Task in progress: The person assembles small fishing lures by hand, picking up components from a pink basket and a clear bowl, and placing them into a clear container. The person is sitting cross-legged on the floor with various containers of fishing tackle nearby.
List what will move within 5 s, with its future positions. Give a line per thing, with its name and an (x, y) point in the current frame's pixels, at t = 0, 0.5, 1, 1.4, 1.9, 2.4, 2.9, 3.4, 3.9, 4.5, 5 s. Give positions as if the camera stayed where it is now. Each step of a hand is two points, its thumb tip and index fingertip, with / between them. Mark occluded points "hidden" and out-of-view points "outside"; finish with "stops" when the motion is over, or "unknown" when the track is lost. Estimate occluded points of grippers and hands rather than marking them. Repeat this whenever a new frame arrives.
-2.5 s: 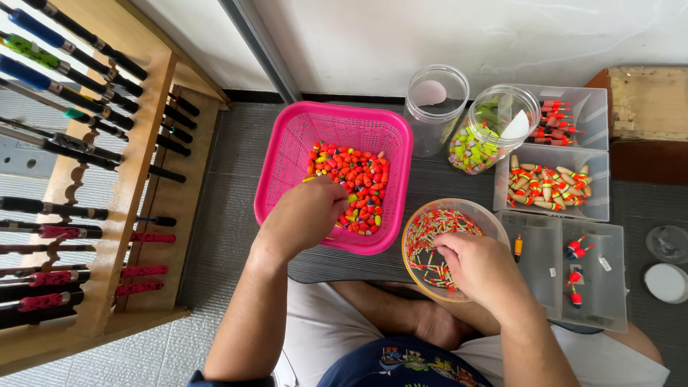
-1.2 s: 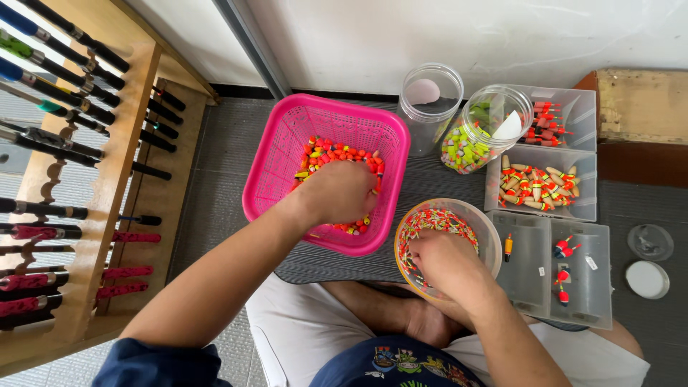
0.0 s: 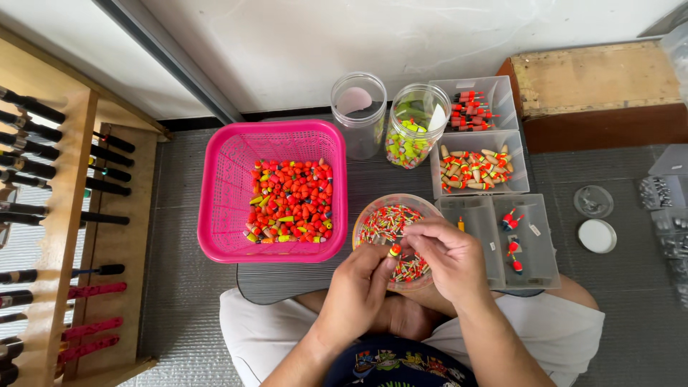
tan float with orange and yellow bands: (394, 252) (393, 255) (398, 260) (400, 254) (401, 262) (407, 251) (427, 252) (425, 252) hidden hidden hidden
thin striped float stem: hidden (401, 250) (406, 250) (409, 249) (412, 248) (416, 247) (440, 246) (440, 246) hidden hidden hidden
left hand: (392, 261)/(399, 256) (391, 263)/(391, 256) (389, 263)/(387, 273) (390, 257)/(395, 254) (391, 265)/(397, 268) (398, 256)/(408, 249) (318, 278)/(359, 212) (312, 284)/(356, 215) (285, 263)/(290, 241) (298, 224)/(302, 219) (317, 213)/(321, 210)
right hand: (412, 238)/(406, 232) (408, 248)/(406, 248) (415, 250)/(412, 263) (419, 249)/(407, 244) (406, 267)/(410, 263) (445, 246)/(416, 213) (479, 215)/(414, 194) (488, 218)/(415, 188) (518, 144)/(521, 125) (398, 270)/(397, 259) (376, 257)/(383, 257)

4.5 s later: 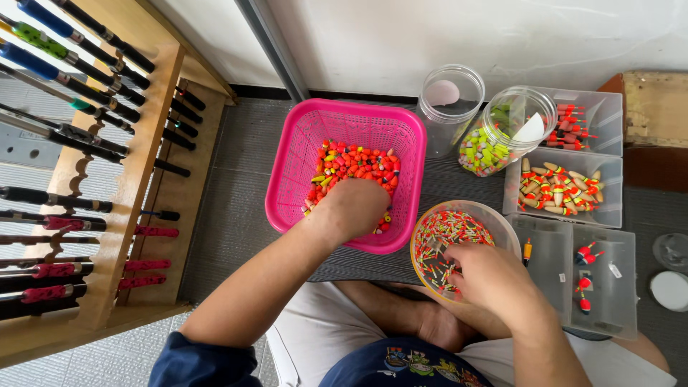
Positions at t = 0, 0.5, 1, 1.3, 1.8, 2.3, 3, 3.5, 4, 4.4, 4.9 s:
slim neon yellow float: hidden hidden (392, 207) (406, 199) (468, 265) (470, 264) (472, 262) (475, 267) (480, 268) (482, 271) (514, 252)
thin striped float stem: hidden hidden hidden hidden (462, 246) (472, 253) (487, 264) (487, 267) (496, 268) (494, 268) (530, 249)
left hand: (361, 212)/(363, 207) (378, 204)/(382, 201) (398, 218)/(404, 201) (414, 201)/(418, 193) (471, 270)/(482, 259) (470, 265)/(479, 249) (464, 266)/(464, 258) (470, 273)/(469, 266) (470, 274)/(472, 270) (475, 314)/(491, 261) (383, 346)/(419, 257)
right hand: (455, 280)/(455, 268) (431, 261)/(438, 263) (429, 271)/(427, 270) (437, 254)/(446, 260) (473, 250)/(469, 245) (488, 259)/(486, 255) (500, 265)/(494, 258) (500, 267)/(490, 267) (542, 260)/(502, 244) (554, 250)/(499, 230) (620, 247)/(545, 211)

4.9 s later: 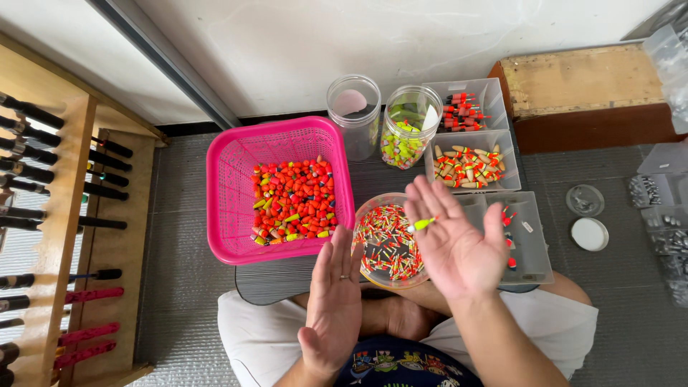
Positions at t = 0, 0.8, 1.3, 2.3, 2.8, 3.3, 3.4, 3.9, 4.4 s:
plump neon yellow float: hidden hidden hidden hidden (341, 201) (390, 245) stops
thin striped float stem: hidden hidden hidden hidden hidden (404, 226) (406, 227) (392, 234) (402, 239)
left hand: (302, 335)/(329, 247) (281, 205)/(283, 194) (314, 210)/(312, 204) (322, 201)/(309, 201) (340, 208)/(336, 217) (382, 249)/(393, 253) (381, 248)/(391, 246) stops
right hand: (499, 200)/(437, 183) (378, 244)/(369, 230) (381, 264)/(380, 252) (382, 241)/(385, 241) (388, 208)/(381, 199) (400, 232)/(407, 216) (402, 232)/(411, 221) (402, 236)/(400, 229) (414, 234)/(414, 239)

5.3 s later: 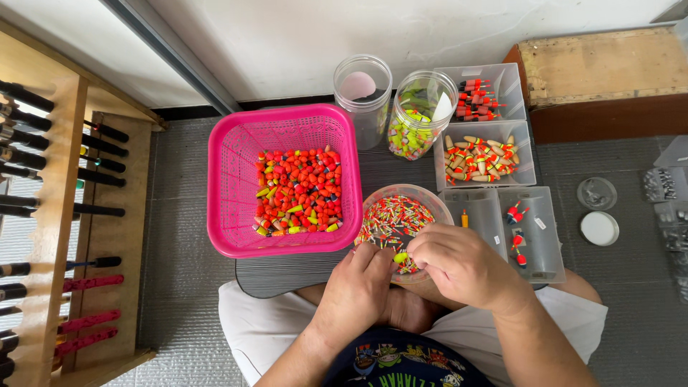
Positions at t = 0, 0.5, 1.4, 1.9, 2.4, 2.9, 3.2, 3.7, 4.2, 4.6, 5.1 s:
plump neon yellow float: (400, 258) (399, 250) (382, 257) (386, 258) (389, 253) (392, 252) (390, 250) (394, 251) (399, 249) (403, 246) (416, 237)
thin striped float stem: hidden hidden hidden hidden (402, 231) (403, 243) (404, 234) (404, 244) (411, 239) (417, 235) (424, 230)
left hand: (391, 268)/(391, 260) (391, 259)/(395, 250) (375, 265)/(381, 256) (380, 263)/(386, 258) (383, 260)/(387, 256) (388, 260)/(392, 254) (386, 256)/(390, 253) (389, 257)/(391, 252) (390, 255)/(393, 248) (395, 252)/(398, 245) (413, 246)/(417, 230)
right hand: (417, 250)/(424, 266) (416, 247)/(414, 244) (410, 230)/(412, 233) (377, 274)/(404, 263) (409, 233)/(405, 233) (402, 252)/(408, 220) (407, 243)/(406, 235) (415, 236)/(410, 245) (414, 238)/(408, 247) (417, 233)/(429, 251) (445, 221)/(407, 216)

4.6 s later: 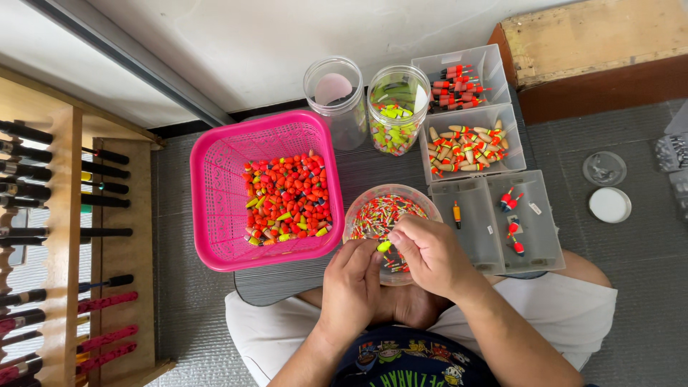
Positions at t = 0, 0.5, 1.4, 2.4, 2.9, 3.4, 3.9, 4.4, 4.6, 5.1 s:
plump neon yellow float: (384, 246) (393, 237) (403, 238) hidden hidden hidden hidden hidden hidden hidden
slim neon yellow float: hidden hidden hidden hidden hidden hidden (307, 225) (376, 253) stops
thin striped float stem: (394, 235) (400, 229) (416, 230) hidden hidden hidden hidden hidden hidden hidden
left hand: (377, 253)/(381, 246) (390, 247)/(395, 230) (230, 337)/(268, 241) (268, 216)/(274, 220) (293, 216)/(294, 216) (300, 223)/(296, 215) (301, 236)/(307, 228) (379, 261)/(377, 257) (383, 260)/(381, 246) (376, 259)/(384, 241)
right hand: (394, 233)/(409, 250) (415, 220)/(382, 217) (464, 204)/(397, 195) (373, 254)/(369, 244) (374, 267)/(373, 247) (372, 258)/(372, 257) (381, 241)/(377, 240) (393, 245)/(391, 242) (393, 254)/(391, 251) (401, 245)/(405, 262)

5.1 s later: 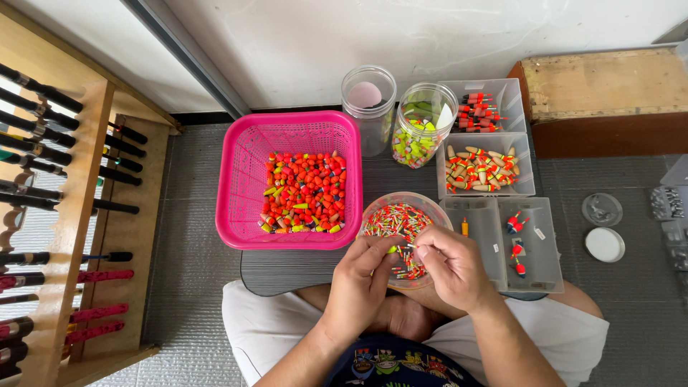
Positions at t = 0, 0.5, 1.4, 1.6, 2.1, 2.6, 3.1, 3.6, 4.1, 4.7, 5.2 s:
slim neon yellow float: (392, 249) (395, 253) (391, 244) (388, 245) (423, 214) (453, 112) hidden hidden hidden hidden hidden
left hand: (394, 256)/(403, 239) (393, 258)/(401, 242) (396, 253)/(392, 220) (392, 254)/(383, 219) (383, 278)/(374, 216) (347, 298)/(373, 256) (302, 203)/(306, 191) (333, 211)/(324, 211) (330, 207)/(329, 214) (347, 211)/(332, 214) (380, 269)/(382, 261)
right hand: (421, 244)/(421, 261) (410, 246)/(418, 261) (418, 230)/(410, 243) (418, 234)/(409, 231) (441, 210)/(432, 213) (474, 105)/(470, 108) (394, 250)/(391, 241) (389, 271)/(393, 257) (377, 262)/(379, 259) (387, 242)/(382, 238) (408, 224)/(404, 216)

